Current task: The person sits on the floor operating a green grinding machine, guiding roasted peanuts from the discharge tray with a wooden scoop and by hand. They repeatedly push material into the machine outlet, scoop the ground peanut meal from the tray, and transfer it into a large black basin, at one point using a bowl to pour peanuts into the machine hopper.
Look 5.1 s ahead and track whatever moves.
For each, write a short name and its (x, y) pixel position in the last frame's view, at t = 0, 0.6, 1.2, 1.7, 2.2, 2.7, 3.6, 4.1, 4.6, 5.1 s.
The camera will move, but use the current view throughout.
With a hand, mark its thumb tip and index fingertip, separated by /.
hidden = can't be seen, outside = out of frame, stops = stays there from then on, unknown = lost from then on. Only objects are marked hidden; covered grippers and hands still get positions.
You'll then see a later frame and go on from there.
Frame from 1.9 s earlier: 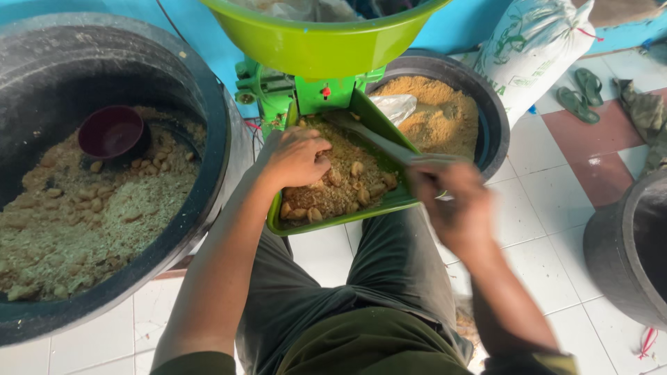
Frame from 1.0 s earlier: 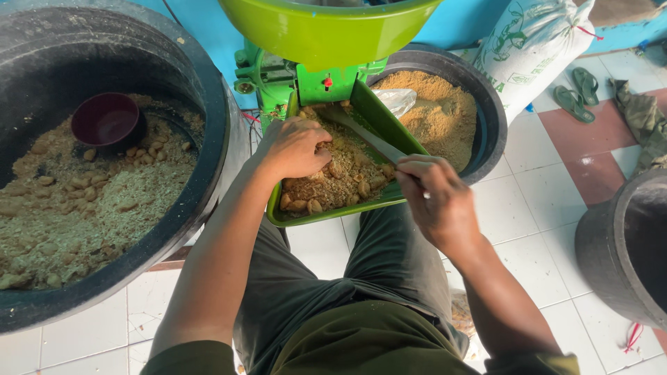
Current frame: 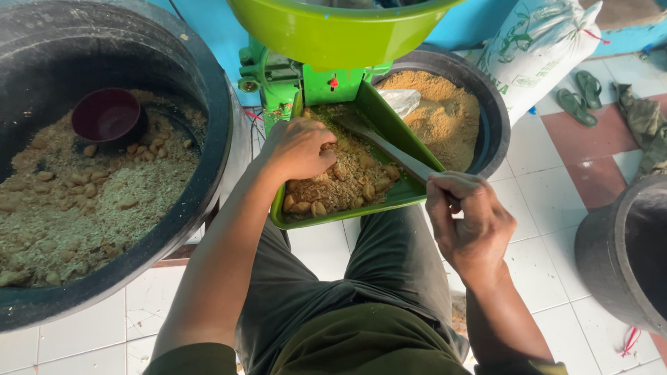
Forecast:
wooden spatula: (400, 156) (467, 163) (366, 154) (372, 159) (373, 164) (363, 149) (407, 158) (391, 137) (381, 137) (381, 130)
left hand: (326, 154)/(328, 144) (326, 163)/(326, 156) (325, 163)/(325, 159) (323, 168)/(323, 164) (326, 164)/(328, 158) (324, 164)/(326, 158) (326, 166)/(327, 161) (326, 162)/(329, 159) (324, 165)/(321, 167) (326, 165)/(322, 167)
right hand: (426, 181)/(436, 176) (538, 182)/(544, 175) (400, 193)/(406, 184) (385, 189)/(392, 181) (402, 199)/(412, 191) (386, 185)/(397, 178) (437, 188)/(448, 181) (417, 166)/(428, 165) (404, 162)/(411, 157) (399, 159)/(403, 149)

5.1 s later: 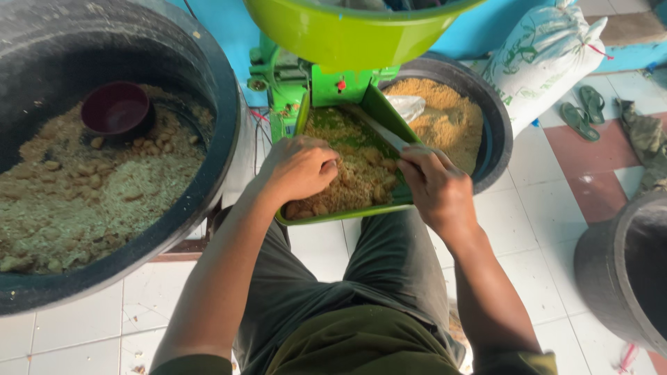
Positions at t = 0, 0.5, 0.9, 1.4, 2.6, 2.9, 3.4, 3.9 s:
wooden spatula: (386, 133) (387, 143) (377, 141) (377, 141) (446, 162) (398, 146) (384, 154) (378, 150)
right hand: (402, 162)/(407, 153) (404, 169)/(418, 154) (401, 170)/(408, 173) (398, 183)/(402, 163) (501, 182)/(519, 167) (426, 164)/(449, 155) (400, 183)/(419, 184) (409, 181)/(429, 181)

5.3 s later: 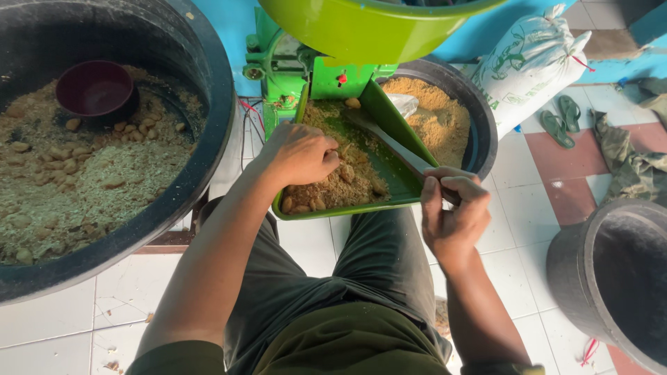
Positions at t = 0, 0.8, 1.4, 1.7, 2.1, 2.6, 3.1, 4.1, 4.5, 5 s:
wooden spatula: (401, 152) (466, 186) (382, 143) (388, 141) (376, 137) (366, 150) (385, 136) (401, 150) (386, 132) (393, 139)
right hand: (434, 183)/(456, 185) (521, 204)/(548, 207) (412, 166)/(425, 162) (414, 163)/(429, 161) (414, 148)/(430, 144) (390, 181)/(401, 174) (403, 168)/(413, 161) (434, 181)/(443, 178) (410, 164)/(414, 157) (426, 170)/(432, 165)

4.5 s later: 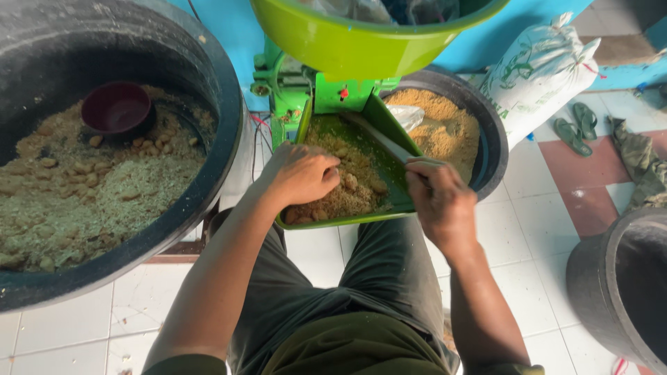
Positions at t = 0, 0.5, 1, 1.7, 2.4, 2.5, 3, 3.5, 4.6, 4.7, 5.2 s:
wooden spatula: (388, 143) (394, 149) (381, 146) (433, 169) (369, 154) (370, 152) (407, 160) (491, 201) (382, 146) stops
right hand: (412, 174)/(415, 167) (427, 180)/(433, 174) (404, 173)/(411, 165) (483, 197)/(491, 192) (391, 192)/(394, 182) (393, 191)/(396, 182) (453, 191)/(459, 185) (555, 229)/(563, 213) (401, 176)/(405, 167) (409, 174)/(413, 166) (401, 177)/(406, 171)

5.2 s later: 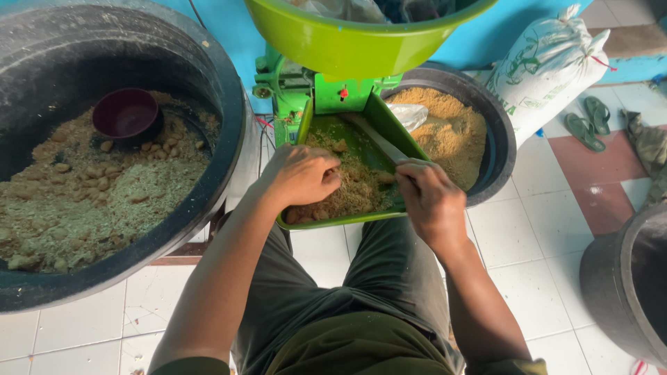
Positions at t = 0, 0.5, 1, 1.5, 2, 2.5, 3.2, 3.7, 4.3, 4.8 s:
wooden spatula: (381, 142) (504, 196) (391, 163) (377, 166) (370, 163) (366, 155) (415, 162) (395, 153) (484, 187) (505, 202)
pile of peanuts and coarse meal: (348, 190) (347, 190) (350, 189) (349, 190) (349, 190) (349, 190) (351, 188) (351, 188) (347, 188) (351, 176)
left hand: (333, 175)/(330, 171) (335, 175)/(323, 176) (334, 174)/(327, 174) (337, 173)/(334, 166) (337, 173)/(334, 169) (338, 173)/(335, 167) (337, 173)/(332, 172) (338, 174)/(335, 170) (308, 216)/(326, 181) (328, 184)/(315, 166)
right hand: (403, 175)/(407, 169) (591, 199)/(602, 201) (427, 194)/(438, 185) (407, 189)/(422, 186) (394, 195)/(408, 189) (388, 183)/(395, 174) (451, 179)/(469, 180) (417, 180)/(429, 174) (575, 198)/(591, 202) (617, 229)/(615, 221)

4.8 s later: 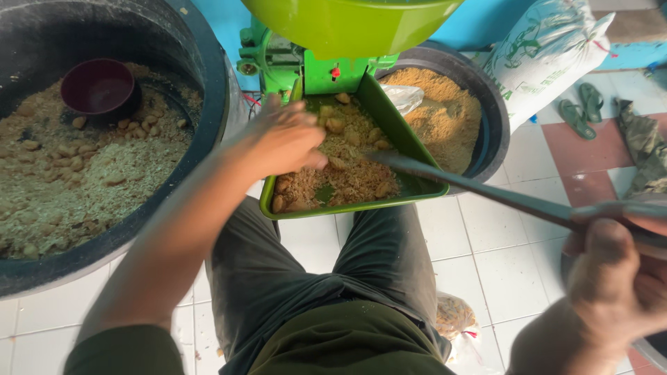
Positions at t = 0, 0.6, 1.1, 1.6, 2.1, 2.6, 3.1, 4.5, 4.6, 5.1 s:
wooden spatula: (500, 195) (457, 174) (412, 155) (393, 125) (396, 150) (392, 145) (394, 154) (401, 153) (395, 153) (403, 149)
pile of peanuts and coarse meal: (342, 161) (343, 163) (340, 154) (345, 160) (344, 160) (343, 161) (323, 159) (337, 169) (334, 165) (332, 160)
left hand: (318, 169)/(305, 150) (323, 140)/(330, 143) (285, 173)/(282, 181) (309, 139)/(320, 135) (308, 140)/(323, 136) (311, 142)/(327, 136) (298, 148)/(313, 135) (302, 151)/(306, 142) (304, 152)/(307, 145) (299, 136)/(300, 119)
right hand: (613, 226)/(611, 218) (529, 205)/(553, 201) (442, 177)/(454, 176) (435, 145)/(455, 143) (427, 177)/(444, 173) (421, 178)/(434, 173) (394, 187)/(406, 172) (427, 181)/(437, 173) (424, 183)/(435, 177) (428, 171)/(444, 164)

